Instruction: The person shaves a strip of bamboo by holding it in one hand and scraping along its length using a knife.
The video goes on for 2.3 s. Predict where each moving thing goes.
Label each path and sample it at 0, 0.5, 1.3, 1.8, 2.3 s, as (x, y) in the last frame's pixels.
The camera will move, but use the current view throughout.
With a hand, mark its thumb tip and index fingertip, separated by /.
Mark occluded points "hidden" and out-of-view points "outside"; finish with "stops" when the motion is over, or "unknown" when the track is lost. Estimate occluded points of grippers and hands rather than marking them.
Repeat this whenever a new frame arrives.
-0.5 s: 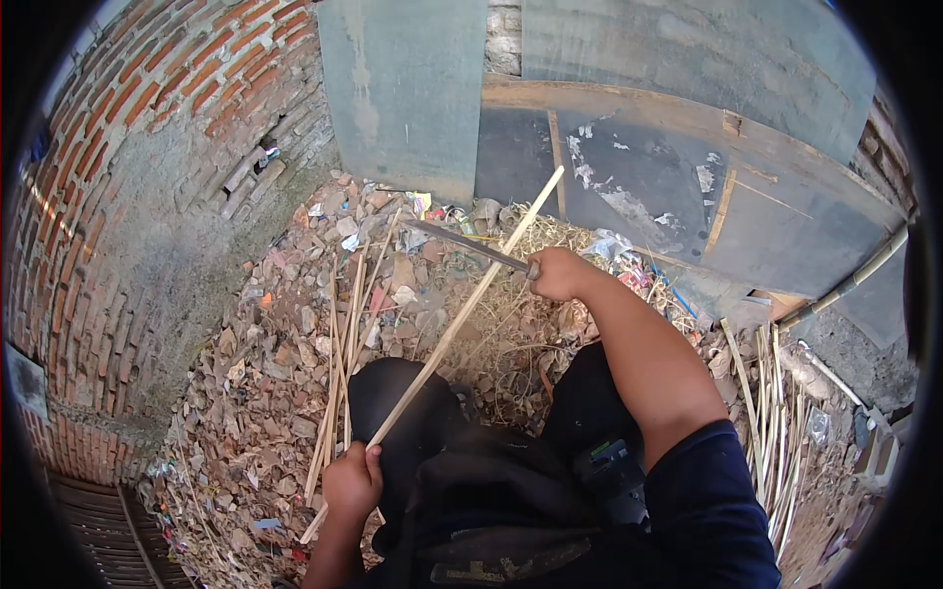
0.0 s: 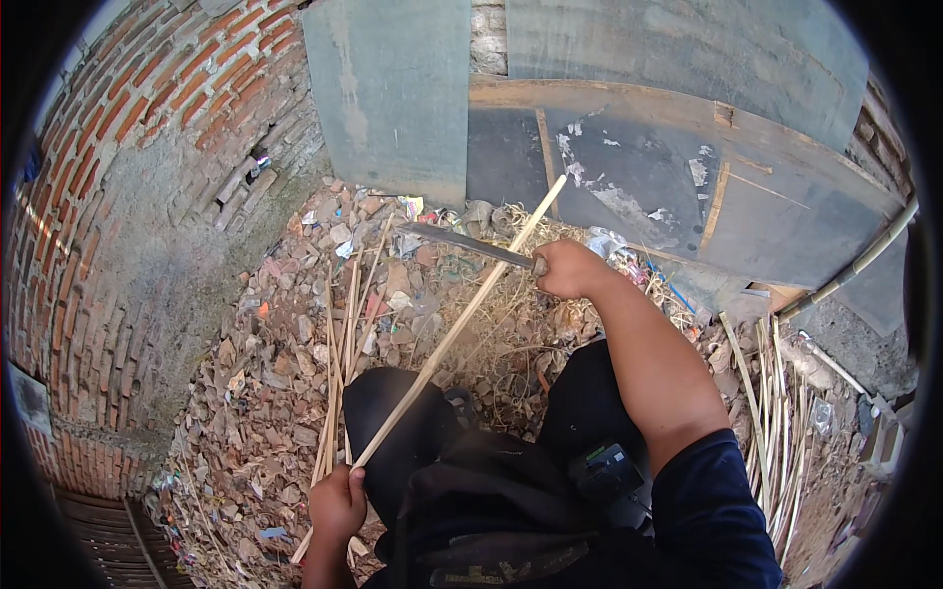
long metal knife: (483, 249) (472, 257) (491, 229) (468, 257) (491, 230)
right hand: (543, 277)/(544, 263) (533, 289)/(531, 273) (534, 280)/(533, 262) (526, 296)/(518, 282) (529, 283)/(529, 268)

